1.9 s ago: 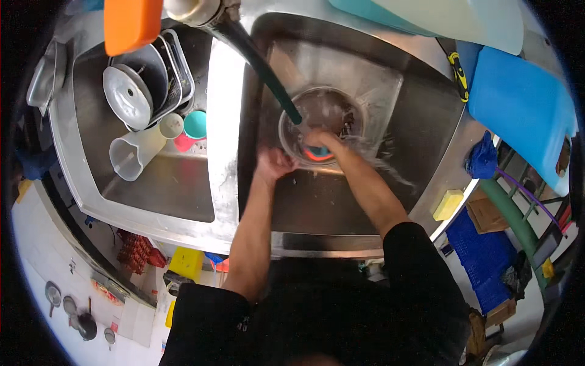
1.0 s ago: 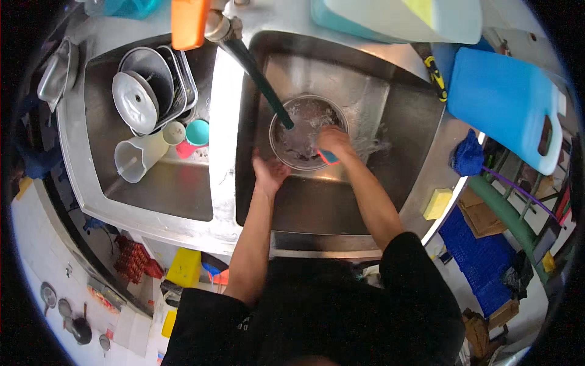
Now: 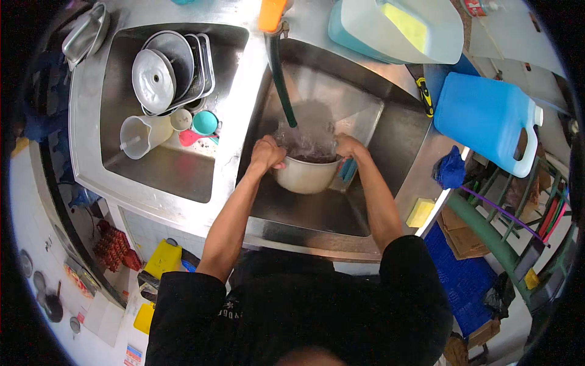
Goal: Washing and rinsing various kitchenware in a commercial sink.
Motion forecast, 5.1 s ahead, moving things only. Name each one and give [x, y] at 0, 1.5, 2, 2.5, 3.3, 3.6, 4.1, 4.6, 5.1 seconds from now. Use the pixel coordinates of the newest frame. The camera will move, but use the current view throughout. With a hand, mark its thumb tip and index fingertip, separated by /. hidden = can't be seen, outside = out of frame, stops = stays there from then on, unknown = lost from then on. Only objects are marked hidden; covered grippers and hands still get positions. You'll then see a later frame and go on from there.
metal pot with brown-stained interior: [306, 165] [305, 134] [308, 139] [309, 145] [334, 176] [337, 203] [230, 156] [221, 145] [225, 150]
yellow sponge with dark scourer: [405, 26] [405, 26] [405, 26] [405, 26] [442, 29] [439, 160] [235, 157] [231, 105] [242, 147]
left hand: [280, 151]/[271, 145] [283, 157]/[271, 144] [284, 161]/[266, 148] [302, 165]/[288, 147] [331, 160]/[335, 161] [350, 244]/[349, 233] [252, 218]/[251, 210] [243, 200]/[240, 199] [235, 203]/[234, 202]
right hand: [338, 148]/[336, 139] [325, 139]/[334, 133] [293, 129]/[303, 120] [312, 163]/[316, 162] [456, 46]/[449, 20] [455, 192]/[436, 125] [242, 183]/[239, 152] [220, 130]/[214, 120] [214, 162]/[220, 153]

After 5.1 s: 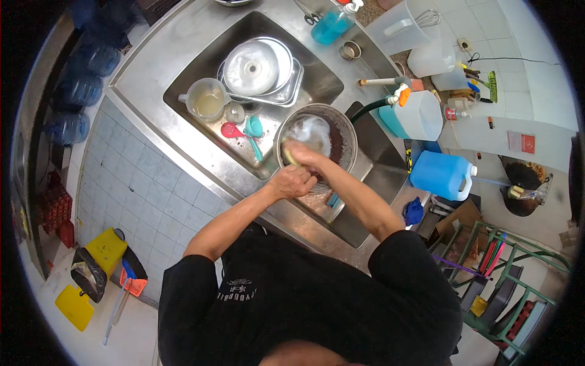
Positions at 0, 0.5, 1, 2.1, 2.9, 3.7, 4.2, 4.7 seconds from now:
metal pot with brown-stained interior: [316, 144] [316, 144] [318, 150] [340, 197] [326, 167] [317, 170] [349, 203] [321, 161]
yellow sponge with dark scourer: [292, 155] [313, 173] [319, 132] [419, 115] stops
left hand: [308, 181]/[307, 180] [303, 183]/[306, 167] [299, 183]/[295, 179] [343, 201]/[339, 192] [317, 153]/[327, 156] [306, 189]/[305, 190] [286, 189]/[292, 190] [265, 199]/[272, 199]
right hand: [285, 152]/[283, 149] [311, 177]/[309, 173] [318, 140]/[318, 134] [437, 134]/[439, 130] [312, 159]/[311, 154] [320, 191]/[319, 191] [365, 176]/[358, 181] [321, 186]/[320, 185]

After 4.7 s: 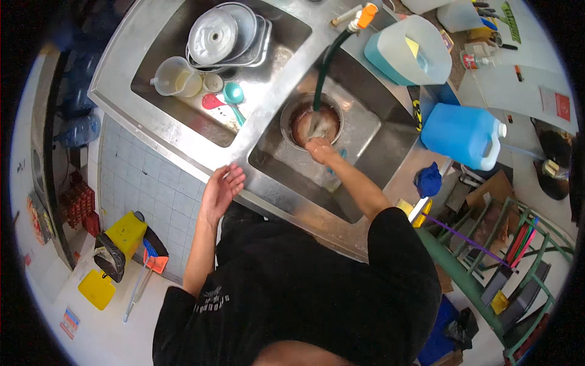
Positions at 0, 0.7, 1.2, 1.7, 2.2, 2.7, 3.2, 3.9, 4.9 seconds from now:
metal pot with brown-stained interior: [312, 122] [322, 152] [438, 136] [379, 192] [334, 333] [342, 342] [335, 349] [333, 351] hidden
left hand: [225, 168]/[235, 168] [195, 248]/[198, 249] [179, 237]/[180, 236] [173, 220]/[173, 222] [228, 226]/[225, 220] [309, 291]/[304, 284] [354, 300]/[350, 295] [330, 313]/[326, 310] [259, 294]/[256, 292]
right hand: [312, 150]/[312, 149] [348, 132]/[346, 134] [455, 183]/[453, 156] [394, 238]/[385, 213] [336, 340]/[334, 335] [340, 337]/[339, 337] [337, 346]/[334, 345] [336, 348]/[334, 351] [340, 281]/[343, 274]

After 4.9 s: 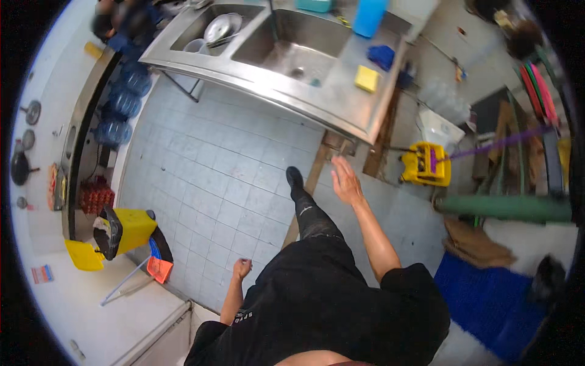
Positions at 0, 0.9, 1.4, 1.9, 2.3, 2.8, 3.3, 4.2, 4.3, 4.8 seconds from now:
silver pot with black interior: hidden hidden hidden hidden [227, 50] [224, 43] [222, 36] [237, 3] [259, 8] [291, 57]
stack of metal trays and round lids: [223, 28] [223, 28] [223, 28] [227, 32] [226, 30] [226, 36] [231, 46] [230, 39] stops
left hand: [249, 260]/[248, 262] [223, 42]/[222, 43] [227, 53]/[225, 52] [230, 56]/[230, 58] [229, 51]/[230, 50] [223, 44]/[224, 43] [219, 37]/[218, 39] [219, 2]/[223, 6] [245, 9]/[248, 11] [283, 69]/[288, 68]
right hand: [334, 172]/[335, 161] [292, 57]/[288, 58] [243, 31]/[249, 32] [249, 35]/[250, 35] [247, 30]/[251, 32] [247, 34]/[250, 36] [250, 43]/[251, 44] outside [308, 7]/[308, 9] [307, 89]/[317, 89]

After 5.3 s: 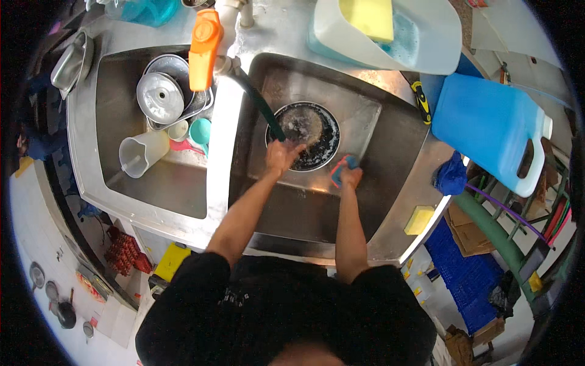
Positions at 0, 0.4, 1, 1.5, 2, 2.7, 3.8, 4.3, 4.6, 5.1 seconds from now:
blue and orange scrub brush: [343, 170] [293, 139] [295, 141] [296, 142] [298, 144] [286, 161] [277, 154] [288, 164] [285, 164] [305, 179]
silver pot with black interior: [303, 136] [306, 134] [307, 147] [304, 149] [314, 152] [308, 143] [299, 142] [310, 151] [309, 154] [303, 153]
left hand: [297, 150]/[287, 144] [280, 148]/[265, 136] [291, 163]/[272, 154] [284, 158]/[274, 143] [284, 154]/[277, 149] [278, 142]/[271, 144] [272, 152]/[293, 159] [274, 160]/[293, 162] [276, 158]/[295, 158] [261, 146]/[287, 150]
right hand: [341, 159]/[351, 160] [286, 135]/[297, 125] [295, 141]/[304, 137] [287, 151]/[292, 142] [296, 138]/[304, 133] [288, 137]/[294, 140] [277, 146]/[287, 149] [285, 151]/[292, 153] [284, 154]/[288, 155] [285, 162]/[296, 159]

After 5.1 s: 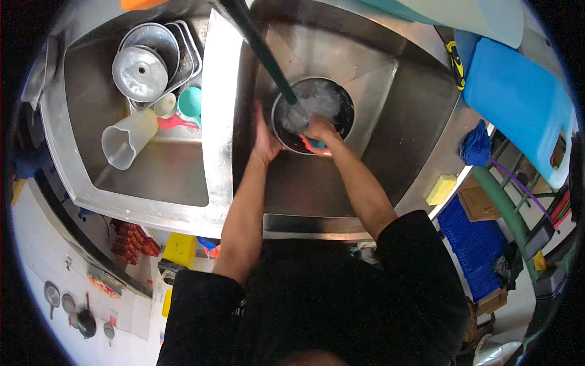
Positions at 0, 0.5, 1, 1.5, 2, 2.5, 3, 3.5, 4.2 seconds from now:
blue and orange scrub brush: [315, 145] [295, 136] [304, 144] [316, 150] [303, 151] [322, 137] [303, 141] [310, 147] [313, 145]
silver pot with black interior: [314, 115] [315, 116] [320, 118] [320, 114] [320, 119] [317, 107] [322, 115] [328, 116] [316, 115]
left hand: [263, 111]/[293, 113] [265, 124]/[296, 120] [276, 127]/[302, 127] [274, 122]/[303, 122] [272, 128]/[299, 125] [273, 116]/[297, 113] [287, 123]/[308, 127] [285, 122]/[312, 125] [284, 126]/[313, 137]
right hand: [292, 126]/[302, 122] [291, 118]/[297, 115] [293, 131]/[304, 126] [293, 135]/[307, 120] [290, 130]/[303, 127] [301, 121]/[314, 116] [297, 121]/[303, 124] [298, 132]/[312, 126] [295, 128]/[307, 119]

